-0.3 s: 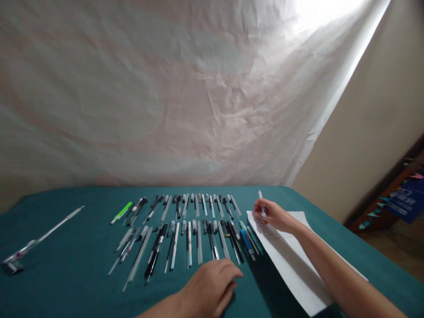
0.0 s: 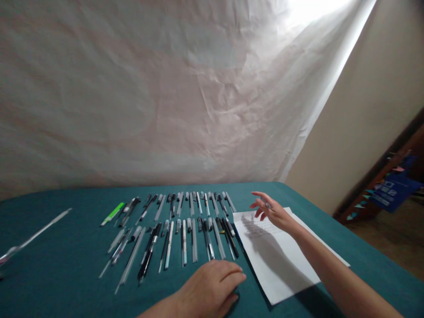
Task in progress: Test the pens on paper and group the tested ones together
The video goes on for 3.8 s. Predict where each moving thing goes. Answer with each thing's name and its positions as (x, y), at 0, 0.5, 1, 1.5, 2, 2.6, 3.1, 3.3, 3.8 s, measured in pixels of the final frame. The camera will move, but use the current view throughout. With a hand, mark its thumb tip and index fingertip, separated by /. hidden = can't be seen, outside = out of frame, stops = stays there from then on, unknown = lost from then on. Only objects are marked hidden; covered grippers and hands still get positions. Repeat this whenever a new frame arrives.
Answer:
clear gel pen with dark markings: (266, 205) (308, 217) (313, 225) stops
left hand: (235, 300)/(250, 282) outside/(267, 286) outside/(276, 295) outside/(272, 293) stops
right hand: (258, 201)/(252, 195) (295, 214)/(295, 218) (294, 221)/(293, 222) (298, 221)/(301, 227) stops

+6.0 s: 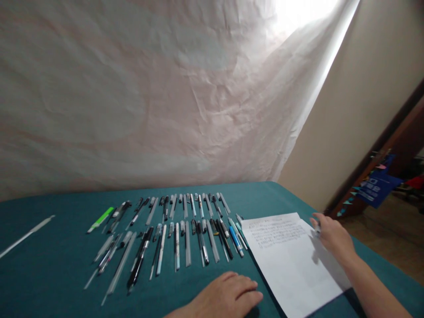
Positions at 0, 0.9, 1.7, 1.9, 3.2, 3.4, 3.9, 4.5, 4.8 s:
clear gel pen with dark markings: (317, 227) (206, 254) (226, 192) (226, 193) (218, 197) stops
frosted translucent pen: (225, 203) (225, 203) (225, 203) (225, 203) (225, 203) (207, 202) (189, 227) (163, 215) (165, 217)
left hand: outside/(264, 298) (242, 290)/(243, 280) (235, 282)/(236, 257) (234, 281)/(237, 260) (209, 256)/(212, 256) (203, 241)/(204, 237) (189, 228)/(190, 229) (157, 214)/(159, 214) (161, 216)/(163, 216)
right hand: (308, 219)/(308, 216) (221, 237)/(221, 237) (232, 196)/(234, 201) (232, 195)/(235, 196) (225, 206)/(225, 207) (210, 214)/(211, 218) (196, 249)/(197, 251) (210, 230)/(205, 234) (209, 226)/(204, 231)

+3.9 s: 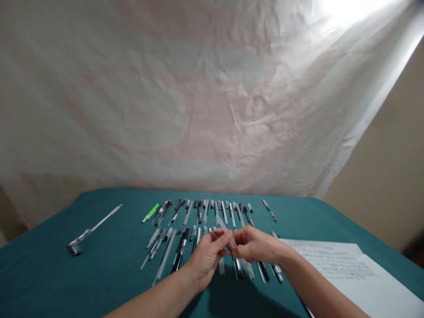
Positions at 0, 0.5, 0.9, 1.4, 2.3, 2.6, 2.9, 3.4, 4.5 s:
frosted translucent pen: (226, 232) (201, 216) (203, 218) (214, 224) (220, 231) (220, 231) (220, 231) (215, 228) (212, 227)
left hand: (229, 233)/(229, 235) (198, 214)/(200, 215) (201, 216)/(203, 217) (216, 225)/(217, 224) (218, 231)/(218, 230) (218, 231)/(218, 231) (217, 231)/(218, 231) (214, 229)/(214, 229) (212, 228)/(212, 227)
right hand: (235, 255)/(237, 258) (251, 239)/(244, 243) (249, 235)/(243, 239) (242, 229)/(239, 229) unknown

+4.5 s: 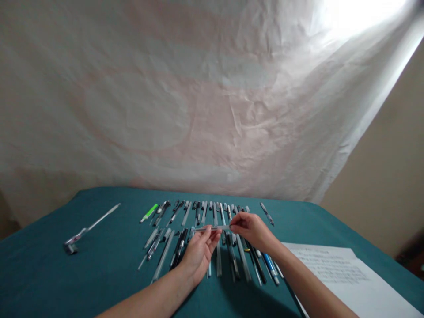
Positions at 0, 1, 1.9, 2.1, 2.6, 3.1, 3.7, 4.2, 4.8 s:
right hand: (232, 228)/(231, 226) (232, 225)/(228, 226) (231, 228)/(228, 225) (232, 228)/(228, 227) (232, 231)/(225, 227) (231, 231)/(224, 228) (229, 229)/(231, 240) (231, 228)/(232, 232) (231, 228)/(232, 238)

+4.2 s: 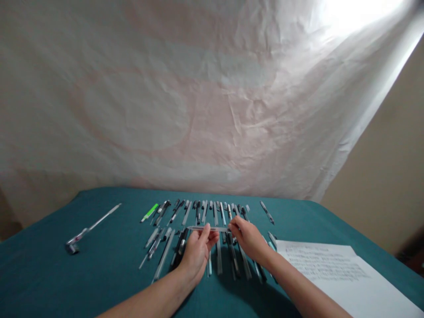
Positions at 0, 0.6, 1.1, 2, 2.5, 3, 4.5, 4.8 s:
frosted translucent pen: (209, 229) (209, 226) (209, 227) (210, 229) (214, 227) (240, 250) (351, 246) (361, 258)
left hand: (209, 225)/(211, 229) (209, 224)/(211, 226) (209, 225)/(212, 227) (210, 226)/(212, 229) (212, 226)/(215, 227) (238, 241)/(242, 250) outside/(299, 314) outside/(299, 312)
right hand: (231, 227)/(232, 231) (231, 227)/(232, 237) (231, 227)/(232, 236) (232, 228)/(234, 237) (235, 223)/(235, 238) (237, 234)/(227, 231) (327, 239)/(323, 245) (335, 252)/(337, 257)

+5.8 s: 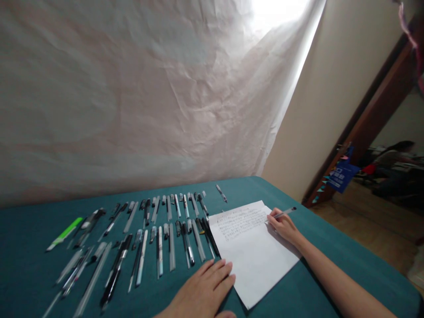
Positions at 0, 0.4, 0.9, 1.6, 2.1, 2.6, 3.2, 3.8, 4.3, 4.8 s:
frosted translucent pen: (281, 215) (281, 215) (281, 215) (281, 214) (264, 217) (248, 209) (231, 201) (205, 198) (184, 237) (190, 244)
clear pen cap: (204, 193) (204, 193) (204, 193) (204, 193) (204, 193) (204, 193) (204, 193) (204, 193) (192, 208) (179, 224)
left hand: outside/(239, 279) outside/(239, 280) outside/(238, 281) outside/(238, 281) outside/(234, 280) (228, 312)/(229, 281) (218, 290)/(222, 273) (183, 235)/(189, 231) (174, 224)/(172, 217) (163, 220)/(163, 220)
right hand: (268, 217)/(272, 222) (268, 216)/(272, 222) (269, 217)/(272, 222) (269, 217)/(273, 222) (253, 212)/(249, 208) unknown

